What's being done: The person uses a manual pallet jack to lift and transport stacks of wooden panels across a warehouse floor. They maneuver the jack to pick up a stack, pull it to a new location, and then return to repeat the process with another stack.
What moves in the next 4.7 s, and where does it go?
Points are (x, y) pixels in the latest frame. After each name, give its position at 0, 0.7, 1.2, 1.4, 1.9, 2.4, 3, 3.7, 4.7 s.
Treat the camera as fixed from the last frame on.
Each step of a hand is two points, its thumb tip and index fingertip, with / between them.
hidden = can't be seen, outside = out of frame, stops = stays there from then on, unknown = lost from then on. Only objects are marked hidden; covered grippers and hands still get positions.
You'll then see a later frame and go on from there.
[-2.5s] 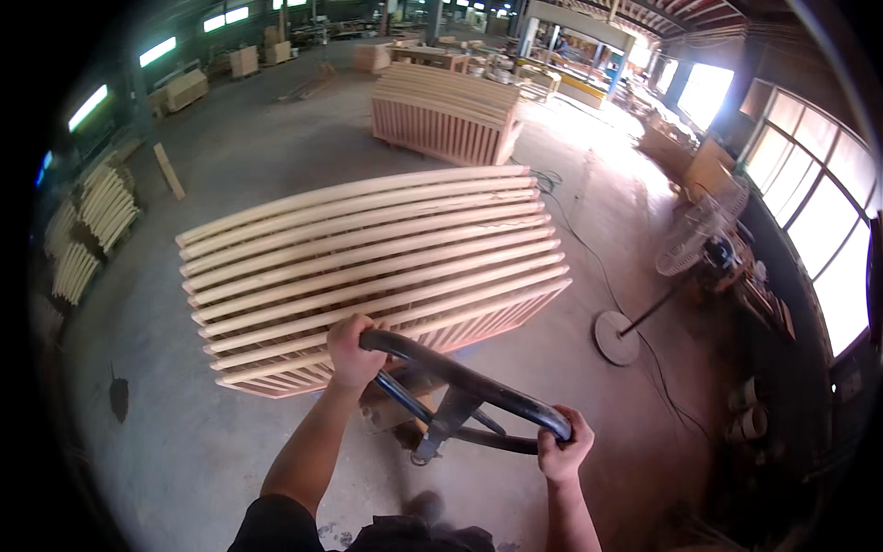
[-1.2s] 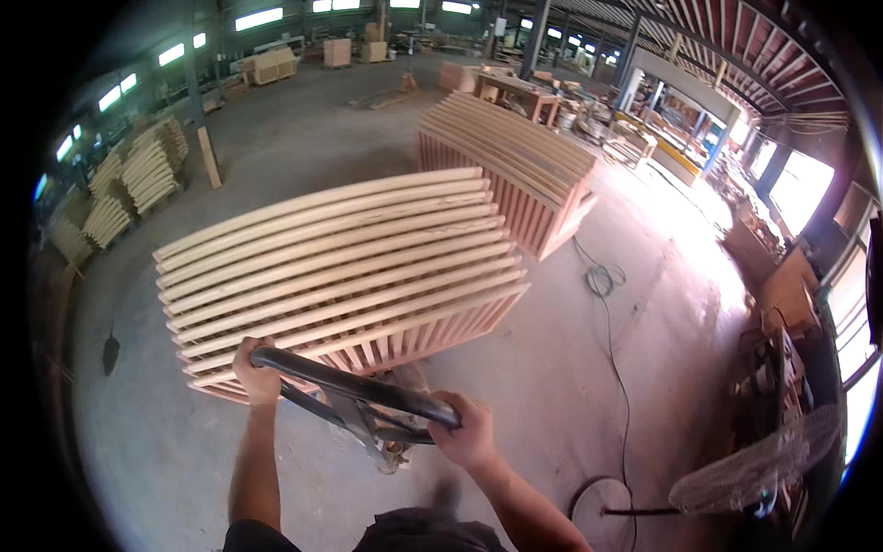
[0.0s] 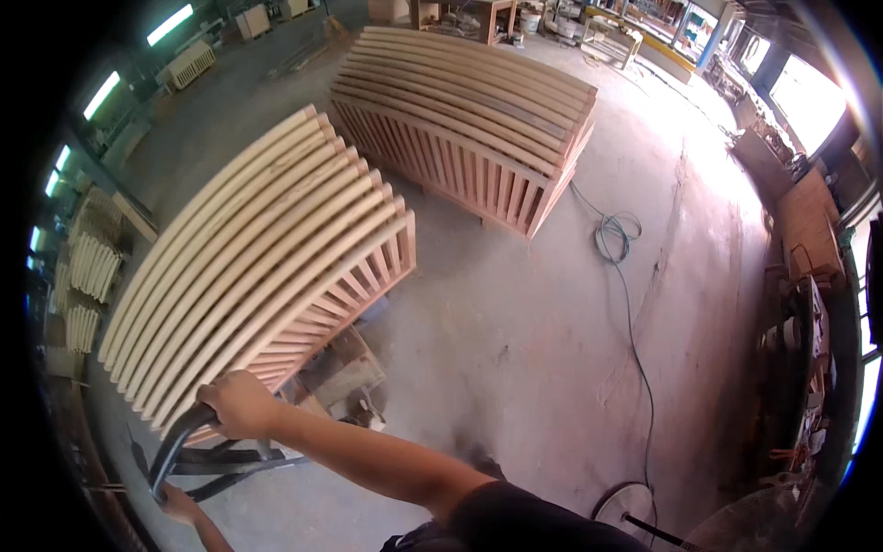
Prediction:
pallet jack with black handle and grey forks: (324, 407) (242, 353) (179, 290) (171, 269) (177, 216) (183, 170) (188, 121) (210, 84) (212, 67)
stack of curved slatted wooden panels on a blue pallet: (255, 269) (204, 223) (154, 209) (152, 195) (171, 157) (179, 120) (178, 98) (203, 67) (206, 57)
left hand: (159, 479)/(161, 483) (119, 388)/(117, 397) (119, 294)/(117, 295) (117, 269)/(116, 270) (122, 216)/(119, 221) (137, 175)/(133, 175) (172, 110)/(170, 114) (181, 90)/(180, 92) (189, 71)/(188, 73)
right hand: (215, 420)/(212, 404) (162, 298)/(164, 284) (172, 210)/(174, 201) (171, 195)/(174, 186) (173, 152)/(176, 147) (179, 130)/(179, 125) (216, 76)/(217, 74) (222, 58)/(222, 57) (220, 47)/(221, 47)

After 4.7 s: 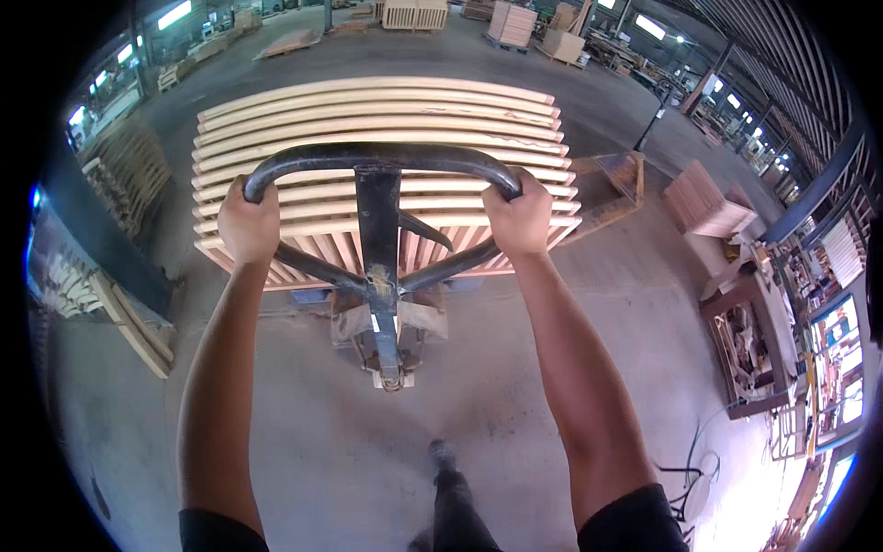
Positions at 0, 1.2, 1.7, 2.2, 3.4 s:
pallet jack with black handle and grey forks: (386, 324) (385, 69) (393, 41) (389, 31) (395, 28)
stack of curved slatted wooden panels on a blue pallet: (386, 172) (388, 31) (400, 15) stops
left hand: (266, 182)/(258, 186) (357, 37)/(353, 39) (362, 24)/(360, 26) (372, 15)/(369, 16) (385, 17)/(383, 19)
right hand: (491, 189)/(493, 180) (440, 39)/(443, 39) (426, 24)/(428, 24) (425, 15)/(427, 15) (425, 16)/(430, 14)

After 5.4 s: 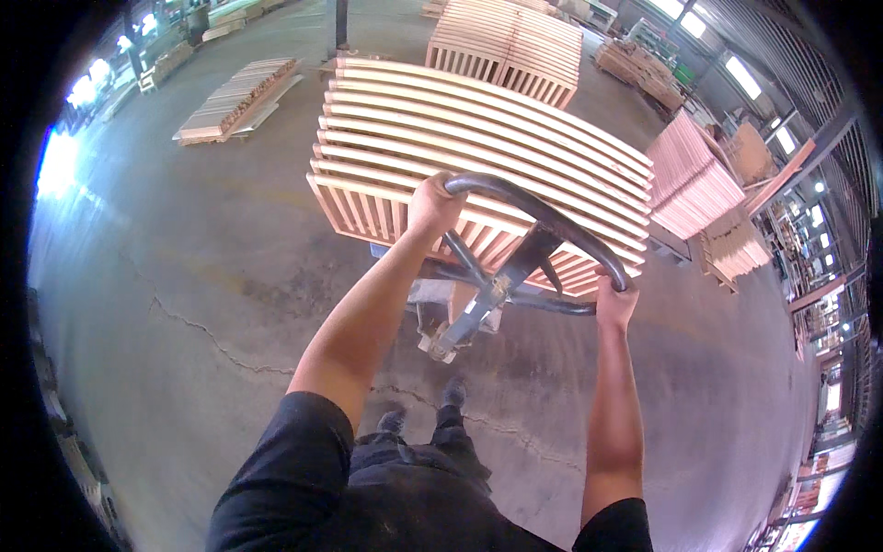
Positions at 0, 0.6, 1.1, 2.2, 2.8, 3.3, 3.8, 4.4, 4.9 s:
pallet jack with black handle and grey forks: (465, 310) (483, 314) (475, 309) (483, 316) (486, 320) (494, 321) (481, 352) (482, 374) (439, 498)
stack of curved slatted wooden panels on a blue pallet: (483, 168) (496, 175) (488, 177) (497, 178) (500, 188) (511, 194) (523, 231) stops
left hand: (462, 192)/(458, 190) (458, 228)/(454, 224) (482, 230)/(480, 225) (472, 242)/(466, 245) (471, 230)/(467, 228) (469, 227)/(460, 225) (380, 307)/(378, 298) (363, 439)/(362, 423) (354, 542)/(350, 522)
right hand: (605, 277)/(599, 271) (599, 271)/(596, 272) (605, 269)/(601, 263) (599, 256)/(594, 254) (598, 251)/(593, 244) (594, 286)/(592, 279) (536, 388)/(538, 377) (424, 472)/(428, 464) (415, 543)/(417, 534)

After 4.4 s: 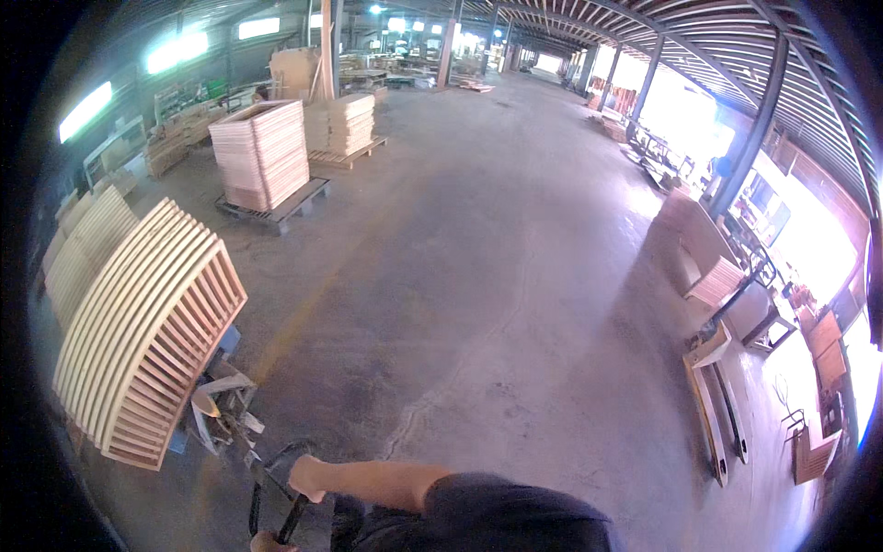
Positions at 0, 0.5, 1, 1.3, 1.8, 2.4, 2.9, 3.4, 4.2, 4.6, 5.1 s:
pallet jack with black handle and grey forks: (228, 414) (302, 494) outside outside outside hidden hidden hidden hidden hidden hidden
left hand: (292, 541)/(281, 535) outside outside outside unknown
right hand: (326, 497)/(321, 491) (412, 529)/(398, 524) outside outside outside unknown

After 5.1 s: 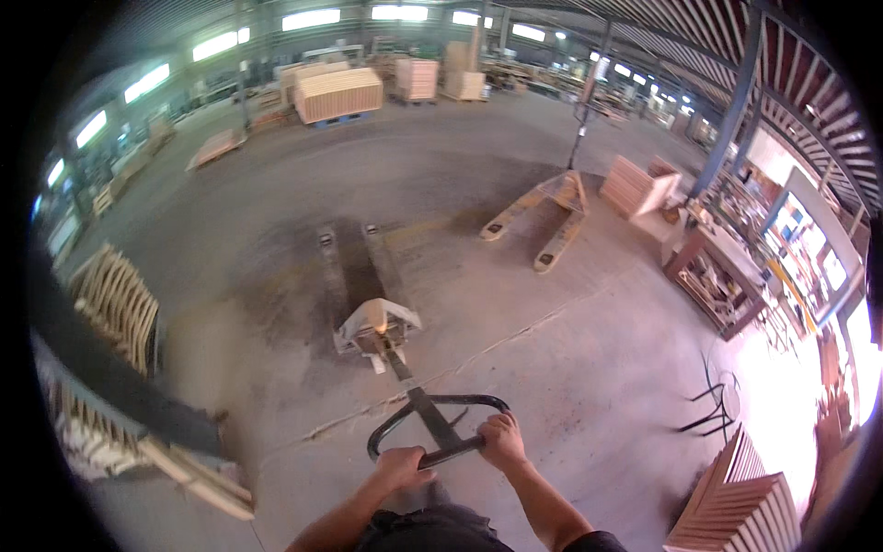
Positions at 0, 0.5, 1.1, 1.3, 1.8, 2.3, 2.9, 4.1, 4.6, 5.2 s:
pallet jack with black handle and grey forks: (377, 328) (393, 473) outside outside hidden hidden hidden outside outside (376, 359)
left hand: (434, 476)/(418, 464) outside outside unknown
right hand: (483, 442)/(482, 435) outside outside outside unknown

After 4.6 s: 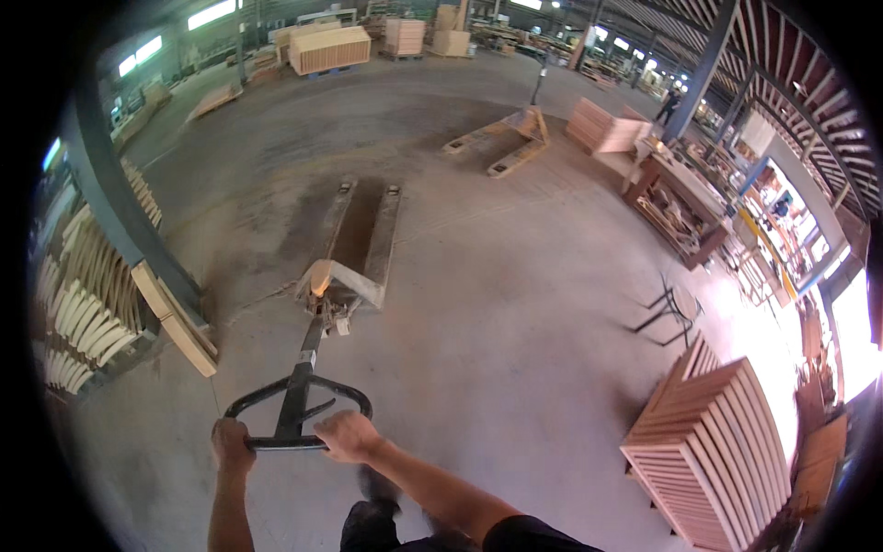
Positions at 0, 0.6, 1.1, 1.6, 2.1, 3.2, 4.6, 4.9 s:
pallet jack with black handle and grey forks: (331, 283) (329, 156) (363, 108) (379, 74) (401, 56) (424, 35) (411, 24) (408, 25)
left hand: (243, 441)/(243, 441) (250, 223)/(249, 217) (282, 148)/(282, 143) (343, 99)/(342, 97) (394, 69)/(389, 69) (423, 41)/(421, 39) (400, 28)/(399, 27) (410, 28)/(410, 27)
right hand: (327, 446)/(330, 437) (313, 230)/(321, 220) (325, 151)/(330, 145) (382, 105)/(385, 102) (425, 74)/(426, 72) (444, 42)/(446, 41) (417, 30)/(418, 28) (426, 29)/(426, 29)

